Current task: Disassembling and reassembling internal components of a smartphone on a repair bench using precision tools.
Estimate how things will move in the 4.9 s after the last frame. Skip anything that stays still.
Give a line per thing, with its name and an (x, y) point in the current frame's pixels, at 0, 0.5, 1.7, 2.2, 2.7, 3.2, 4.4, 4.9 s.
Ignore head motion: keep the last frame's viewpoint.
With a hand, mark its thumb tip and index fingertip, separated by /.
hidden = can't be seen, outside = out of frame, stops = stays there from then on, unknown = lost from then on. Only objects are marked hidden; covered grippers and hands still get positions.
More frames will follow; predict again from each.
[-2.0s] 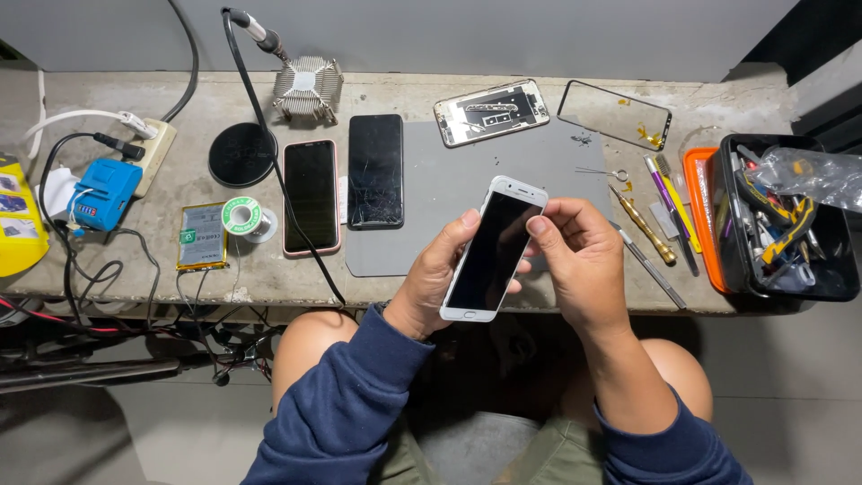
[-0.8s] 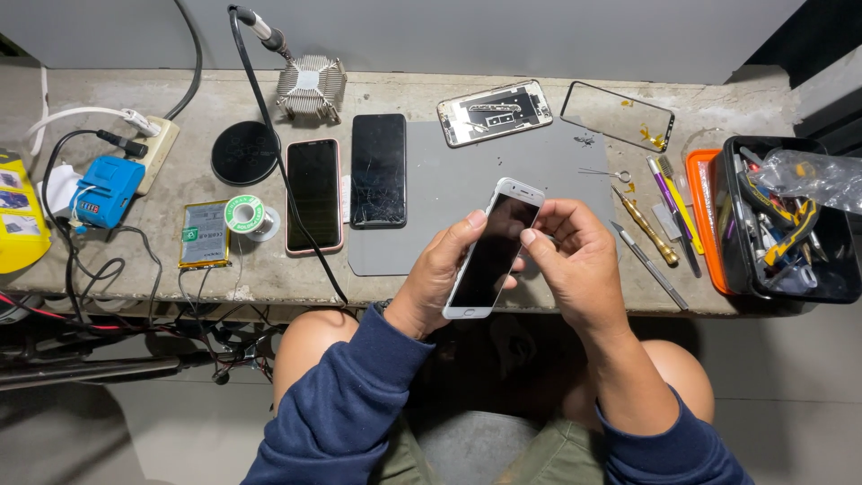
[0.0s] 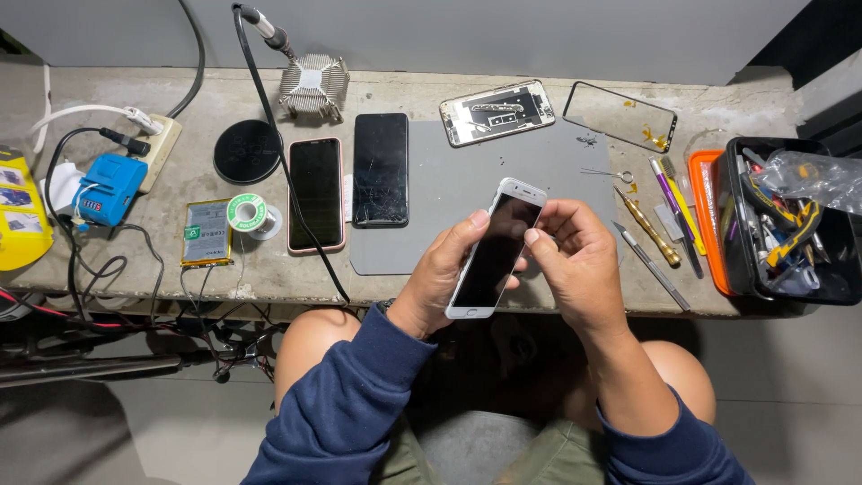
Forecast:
white smartphone with open back: (496, 249) (487, 241) (439, 209) (443, 214) (441, 211) (454, 224) (471, 232) (470, 235)
metal tweezers: hidden hidden hidden (570, 236) (568, 232) (569, 230) (603, 185) (612, 194)
left hand: (488, 216)/(523, 224) (477, 205)/(513, 217) (412, 174)/(454, 182) (428, 181)/(462, 190) (424, 174)/(455, 185) (456, 189)/(458, 190) (466, 219)/(463, 187) (465, 220)/(461, 187)
right hand: (528, 234)/(534, 212) (533, 226)/(538, 193) (502, 262)/(496, 249) (616, 195)/(615, 193) (582, 223)/(576, 215) (569, 229)/(572, 224) (608, 194)/(608, 174) (614, 201)/(613, 189)

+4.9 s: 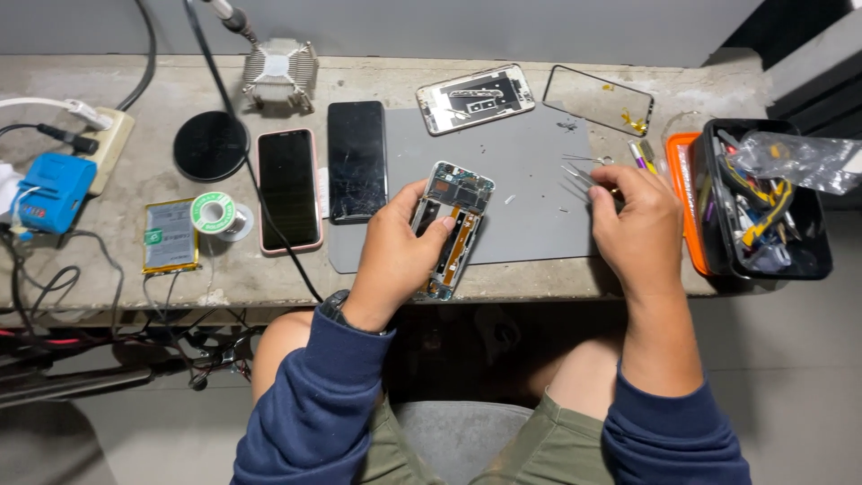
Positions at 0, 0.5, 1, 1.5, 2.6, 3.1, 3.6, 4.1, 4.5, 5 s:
white smartphone with open back: (451, 230) (450, 235) (454, 235) (454, 236) (451, 236) (453, 238) (466, 243) (472, 248) stops
metal tweezers: (593, 183) (589, 192) (583, 189) (581, 189) (582, 192) (574, 188) (560, 186) stops
left hand: (446, 215)/(440, 181) (449, 220)/(442, 183) (451, 220)/(443, 182) (452, 220)/(442, 181) (448, 220)/(435, 182) (448, 220)/(435, 183) (463, 227)/(457, 190) (469, 233)/(464, 194) stops
right hand: (594, 189)/(593, 178) (592, 199)/(589, 183) (590, 198)/(590, 183) (590, 197)/(589, 183) (574, 208)/(571, 203) (569, 211)/(571, 212) (540, 217)/(533, 207) (536, 214)/(531, 199) (538, 213)/(532, 205) (534, 211)/(528, 209)

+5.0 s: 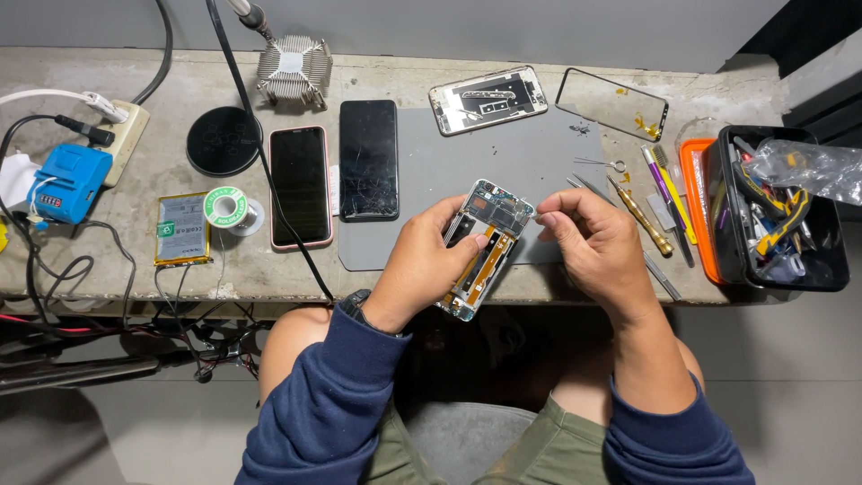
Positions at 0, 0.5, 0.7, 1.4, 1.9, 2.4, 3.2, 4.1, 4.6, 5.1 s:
right hand: (545, 213)/(539, 211) (535, 219)/(530, 220) (535, 219)/(530, 221) (535, 222)/(528, 223) (538, 218)/(527, 224) (540, 220)/(528, 226) (539, 226)/(525, 227) (549, 212)/(540, 201) stops

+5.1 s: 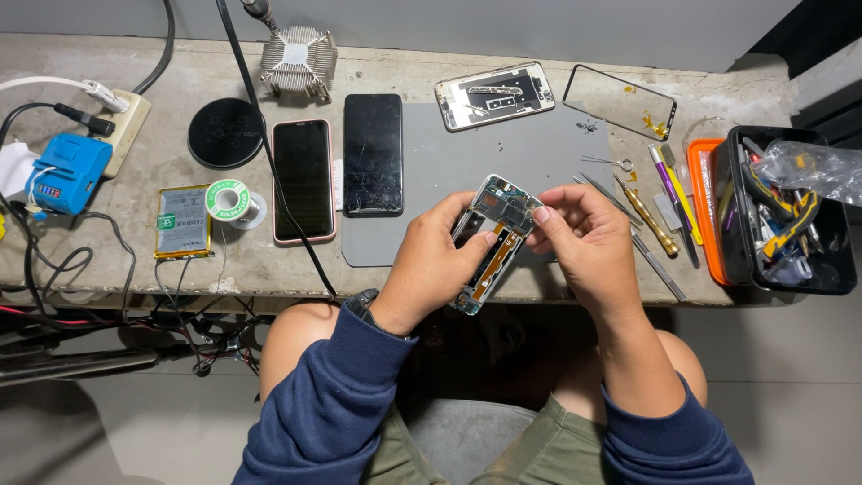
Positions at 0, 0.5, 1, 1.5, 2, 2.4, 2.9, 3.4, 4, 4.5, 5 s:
white smartphone with open back: (489, 244) (490, 244) (491, 245) (490, 239) (491, 245) (494, 222) (472, 224) (459, 228) (469, 227) (466, 221) (462, 220)
left hand: (488, 232)/(491, 196) (488, 228)/(485, 194) (490, 231)/(484, 194) (487, 227)/(489, 189) (493, 229)/(489, 186) (515, 258)/(480, 172) (482, 257)/(485, 184) (471, 272)/(480, 201) (484, 270)/(493, 203) (474, 259)/(480, 186) (473, 257)/(470, 183)
right hand: (539, 208)/(543, 196) (549, 202)/(542, 194) (550, 206)/(544, 194) (545, 209)/(546, 191) (537, 212)/(546, 199) (545, 202)/(553, 194) (640, 175)/(634, 176) (532, 200)/(531, 201) (582, 207)/(592, 213) (591, 210)/(569, 213) (576, 207)/(542, 195)

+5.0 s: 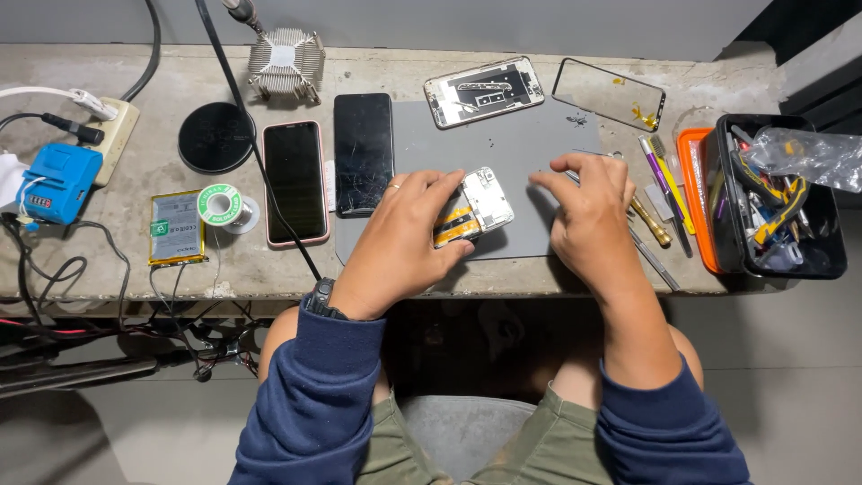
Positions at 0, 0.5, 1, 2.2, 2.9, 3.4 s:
white smartphone with open back: (454, 214) (472, 222) stops
gold precision screwdriver: (645, 216) (645, 216) (645, 216) (604, 198) (627, 171) (599, 176)
left hand: (466, 250)/(461, 177) (487, 259)/(497, 195) (483, 263)/(494, 200) (479, 251)/(520, 245) (495, 248)/(521, 246) (482, 253)/(523, 243)
right hand: (568, 197)/(534, 186) (667, 169)/(655, 147) (645, 189)/(637, 170) (610, 181)/(608, 159) (597, 172)/(593, 166) (571, 185)/(572, 179)

